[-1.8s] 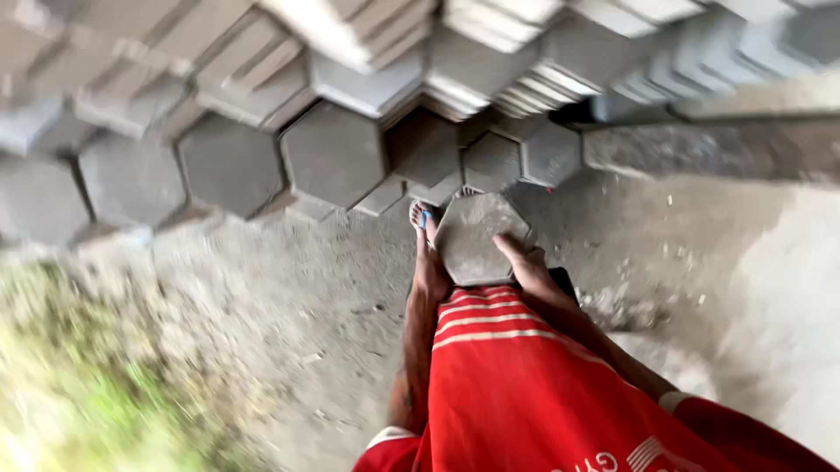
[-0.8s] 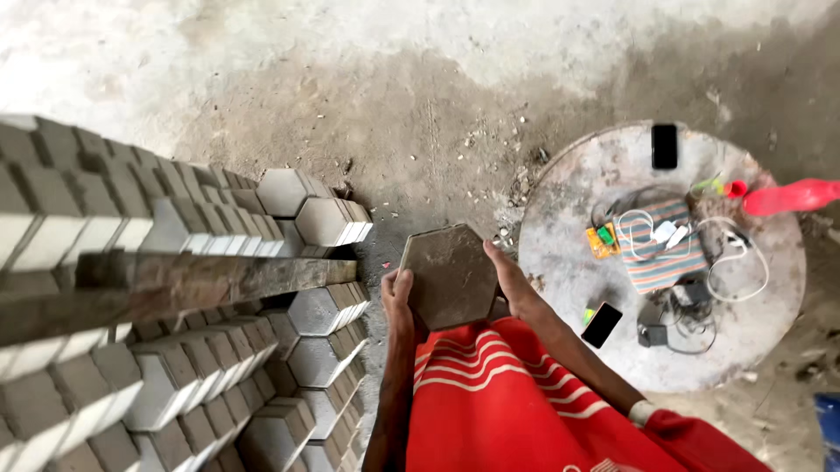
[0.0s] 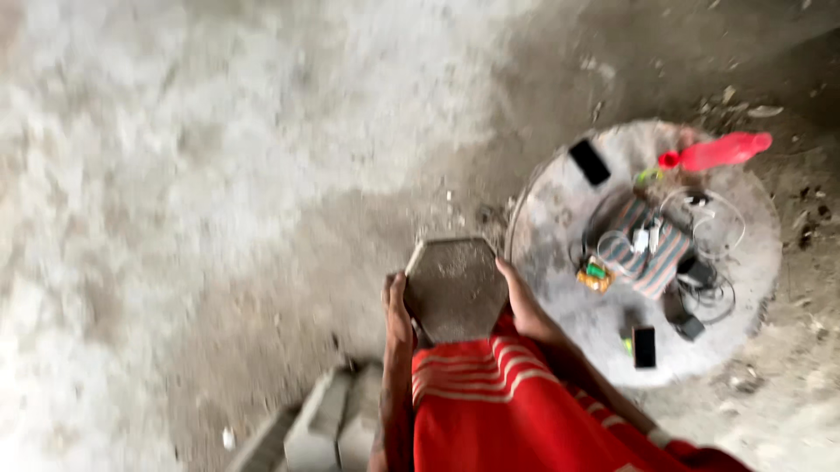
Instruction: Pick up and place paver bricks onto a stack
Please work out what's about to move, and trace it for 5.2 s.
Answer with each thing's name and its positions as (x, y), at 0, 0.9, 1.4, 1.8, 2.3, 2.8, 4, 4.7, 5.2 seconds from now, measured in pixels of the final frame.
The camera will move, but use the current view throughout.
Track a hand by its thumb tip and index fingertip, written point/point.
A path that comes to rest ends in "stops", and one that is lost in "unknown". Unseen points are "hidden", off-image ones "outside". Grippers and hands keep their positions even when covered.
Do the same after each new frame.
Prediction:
hexagonal concrete paver brick: (454, 288) outside outside outside outside outside outside outside outside
left hand: (401, 275)/(407, 280) outside outside outside outside outside outside outside outside
right hand: (496, 255)/(504, 253) outside outside outside outside outside outside outside outside

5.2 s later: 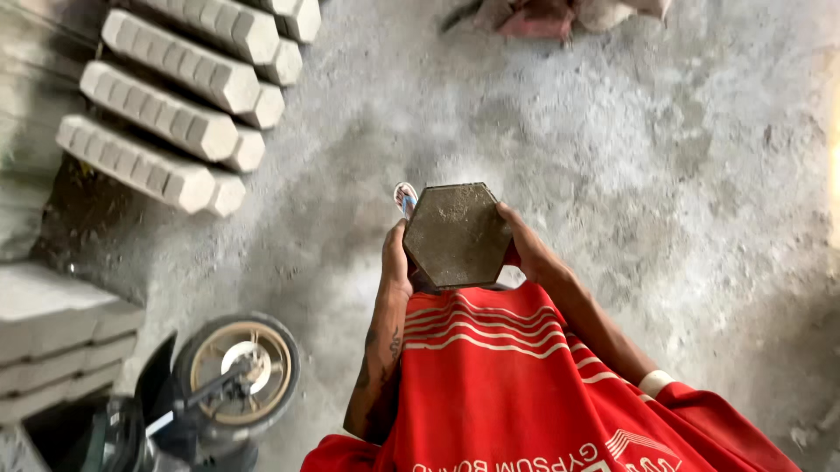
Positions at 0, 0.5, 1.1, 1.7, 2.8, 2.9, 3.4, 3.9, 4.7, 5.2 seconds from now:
hexagonal concrete paver brick: (457, 235) (418, 4) outside outside outside outside outside outside outside outside
left hand: (407, 213)/(413, 220) outside outside outside outside outside outside outside outside outside
right hand: (497, 199)/(486, 224) outside outside outside outside outside outside outside outside outside

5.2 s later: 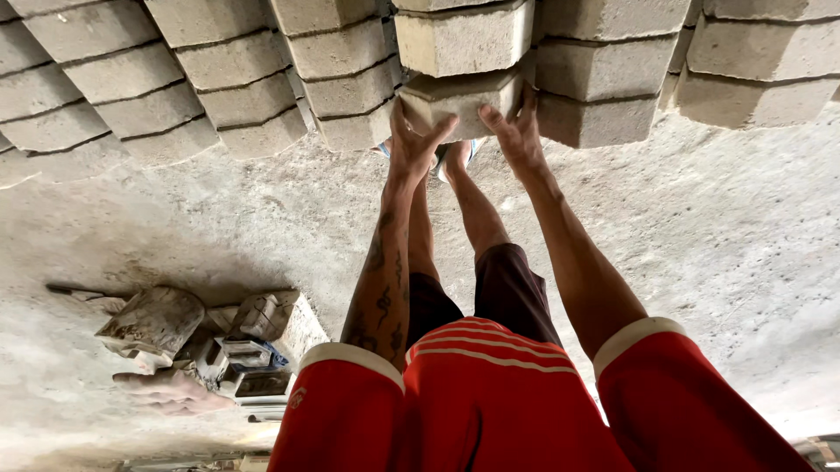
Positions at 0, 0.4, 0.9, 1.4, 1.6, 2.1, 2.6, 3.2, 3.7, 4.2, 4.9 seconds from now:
hexagonal concrete paver brick: (462, 104) (468, 99) (466, 92) (469, 94) (466, 93) (466, 93) (468, 85) (468, 85) (468, 85) hidden hidden
left hand: (454, 119)/(409, 91) (457, 114)/(406, 89) (460, 103)/(396, 76) (460, 102)/(398, 80) (458, 102)/(397, 79) (457, 101)/(398, 75) (427, 120)/(393, 100) (429, 299)/(432, 277) (235, 444)/(237, 406) outside outside
right hand: (486, 109)/(530, 76) (491, 98)/(537, 70) (488, 87)/(530, 58) (485, 90)/(509, 66) (484, 91)/(516, 63) (484, 88)/(524, 74) (496, 138)/(504, 130) (447, 266)/(453, 251) (232, 458)/(255, 411) outside outside

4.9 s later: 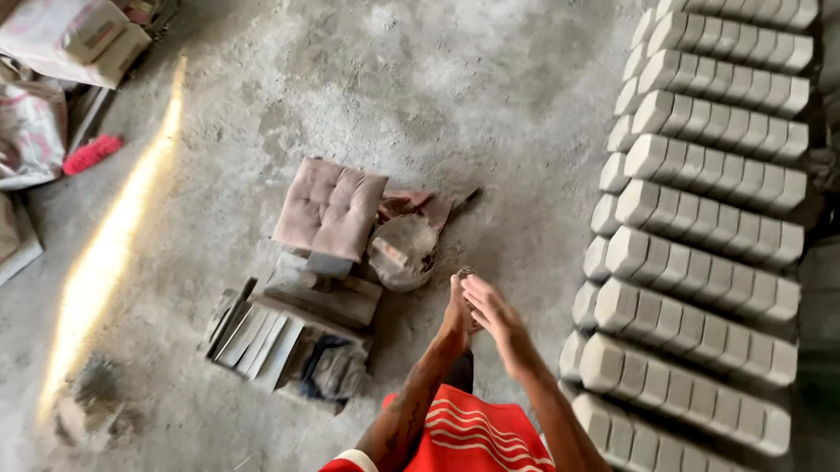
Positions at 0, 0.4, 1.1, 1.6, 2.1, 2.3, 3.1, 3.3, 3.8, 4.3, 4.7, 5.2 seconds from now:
left hand: (459, 271)/(477, 284) (485, 139)/(494, 100) outside outside outside outside outside outside outside outside outside outside
right hand: (487, 292)/(470, 274) (501, 102)/(498, 80) outside outside outside outside outside outside outside outside outside outside

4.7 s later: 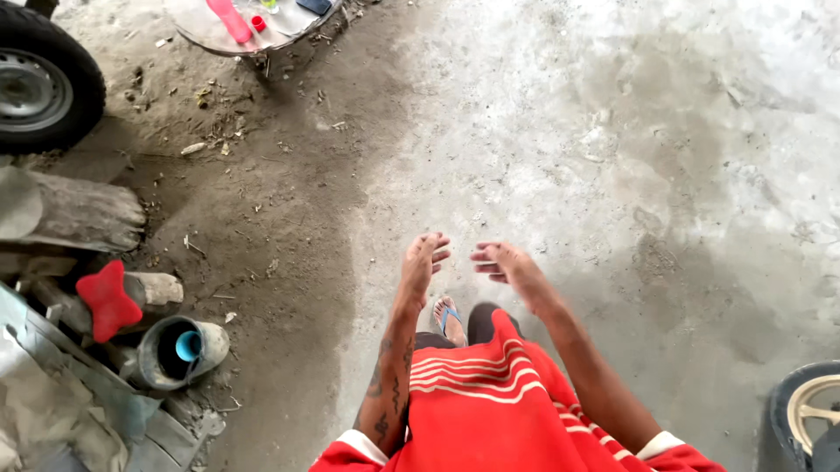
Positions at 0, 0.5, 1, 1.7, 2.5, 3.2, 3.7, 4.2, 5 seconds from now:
left hand: (436, 238)/(443, 236) (435, 76)/(441, 83) outside outside outside outside outside outside outside
right hand: (488, 251)/(476, 249) (458, 61)/(449, 73) outside outside outside outside outside outside outside

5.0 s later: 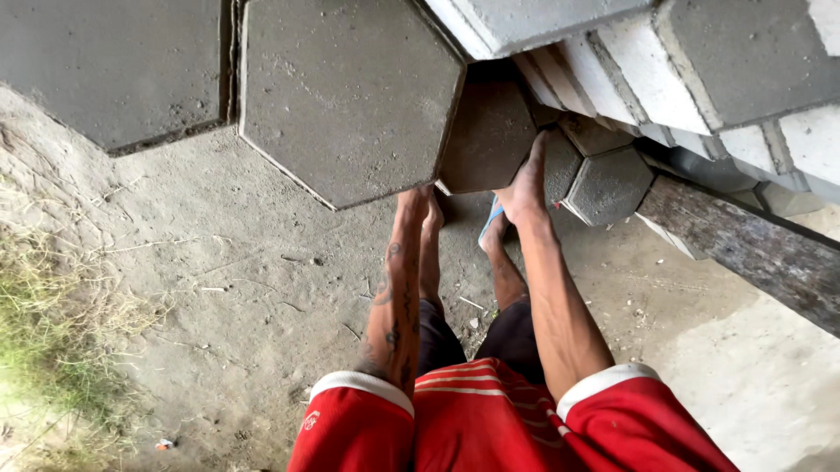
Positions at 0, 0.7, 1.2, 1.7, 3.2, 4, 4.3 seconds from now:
hexagonal concrete paver brick: (483, 138) (544, 368) outside outside outside outside outside
left hand: (455, 144)/(430, 134) (527, 392)/(496, 328) outside outside outside outside outside
right hand: (544, 115)/(523, 125) (620, 362)/(572, 341) outside outside outside outside outside

